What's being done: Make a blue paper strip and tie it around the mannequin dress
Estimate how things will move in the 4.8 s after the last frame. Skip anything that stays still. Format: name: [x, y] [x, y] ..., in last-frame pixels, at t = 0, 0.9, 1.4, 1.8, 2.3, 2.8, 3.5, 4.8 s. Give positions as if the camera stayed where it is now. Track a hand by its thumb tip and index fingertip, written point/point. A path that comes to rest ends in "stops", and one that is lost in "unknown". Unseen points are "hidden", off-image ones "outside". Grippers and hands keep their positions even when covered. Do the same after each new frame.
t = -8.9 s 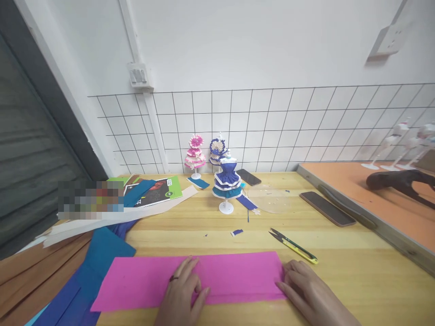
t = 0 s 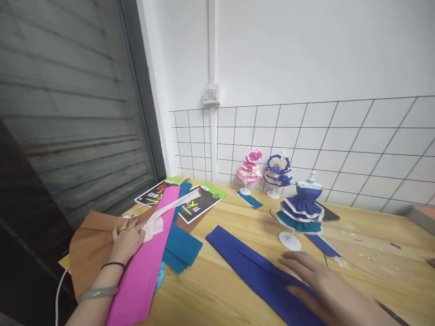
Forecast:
dark blue paper sheet: [266, 278] [235, 259] [235, 259] [268, 287] [304, 314] [307, 314] [259, 294] [255, 258]
teal paper sheet: [180, 243] [180, 243] [158, 186] [136, 208] stops
black and green booklet: [199, 203] [205, 188] [184, 196] [181, 206] stops
pale pink paper piece: [160, 217] [157, 217] [152, 223] [149, 232] [149, 232] [149, 232] [149, 232] hidden
left hand: [141, 230]/[147, 223] [156, 231]/[152, 221] [157, 232]/[156, 224] [140, 222]/[143, 224] [206, 234]/[205, 226] [244, 248]/[236, 248] [219, 262]/[203, 257] [250, 236]/[242, 232]
right hand: [292, 284]/[278, 264] [193, 198]/[195, 193] [174, 213]/[176, 211] [222, 259]/[214, 262] outside outside [330, 283]/[321, 286] [370, 265]/[369, 271]

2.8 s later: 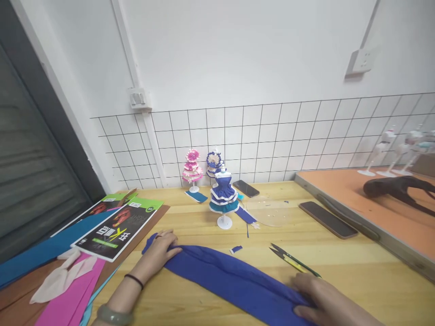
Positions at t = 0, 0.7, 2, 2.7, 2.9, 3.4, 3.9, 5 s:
dark blue paper sheet: [231, 279] [195, 282] [200, 250] stops
small blue and white paper scrap: [236, 249] [235, 249] hidden hidden hidden hidden hidden [284, 232]
left hand: [182, 247]/[176, 250] [150, 271]/[134, 274] [188, 233]/[184, 231] [200, 245]/[199, 240] [200, 245]/[199, 239] [200, 245]/[200, 239] [199, 245]/[199, 239] [195, 247]/[197, 238]
right hand: [302, 308]/[293, 301] [245, 247]/[241, 252] [268, 223]/[269, 227] [280, 221]/[277, 223] [276, 219]/[275, 223] [278, 219]/[276, 222] [277, 222]/[277, 226] [284, 202]/[284, 200]

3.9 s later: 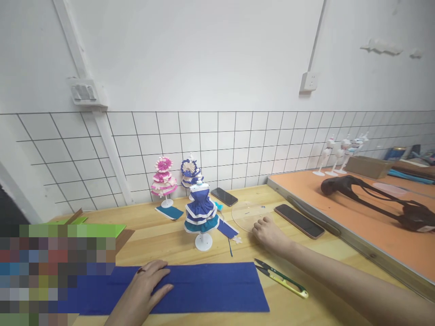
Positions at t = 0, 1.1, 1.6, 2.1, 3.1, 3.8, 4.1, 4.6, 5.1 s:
left hand: [172, 285]/[173, 273] [167, 287]/[170, 271] [168, 285]/[171, 271] [168, 286]/[171, 273] [168, 285]/[171, 271] [170, 282]/[172, 272] stops
right hand: [259, 233]/[259, 237] [262, 208]/[261, 206] [275, 206]/[275, 203] [265, 210]/[265, 206] [270, 198]/[269, 197] [272, 246]/[276, 255] [251, 248]/[248, 254] [236, 254]/[238, 259] [241, 255]/[242, 258]

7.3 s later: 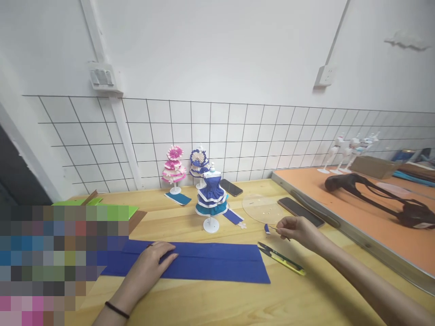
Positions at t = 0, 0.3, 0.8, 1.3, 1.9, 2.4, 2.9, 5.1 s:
thin blue paper strip: [273, 228] [264, 232] [268, 233] [258, 235] [190, 275] [193, 261] [196, 264] hidden
left hand: [176, 253]/[178, 250] [176, 253]/[179, 248] [176, 253]/[178, 248] [184, 255]/[187, 250] [199, 263]/[199, 267] [199, 265]/[191, 254] [195, 262]/[191, 251] [184, 250]/[187, 253]
right hand: [275, 229]/[278, 233] [272, 231]/[268, 231] [272, 234]/[270, 235] [263, 236]/[257, 226] [200, 265]/[187, 256] [195, 260]/[192, 271] [191, 271]/[186, 265] [232, 263]/[224, 265]

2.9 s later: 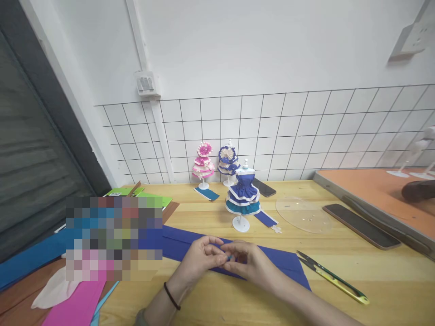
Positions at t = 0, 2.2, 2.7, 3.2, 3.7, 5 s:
dark blue paper sheet: [216, 254] [220, 256] [226, 255] [229, 259] stops
left hand: [228, 257]/[223, 245] [215, 243]/[218, 246] [215, 252]/[219, 251] [218, 254]/[221, 252] [215, 254]/[218, 250] [215, 251]/[218, 250]
right hand: [224, 264]/[219, 258] [268, 266]/[258, 266] [281, 255]/[281, 256] [285, 260]/[279, 248] [302, 273]/[293, 261] [301, 295]/[296, 304]

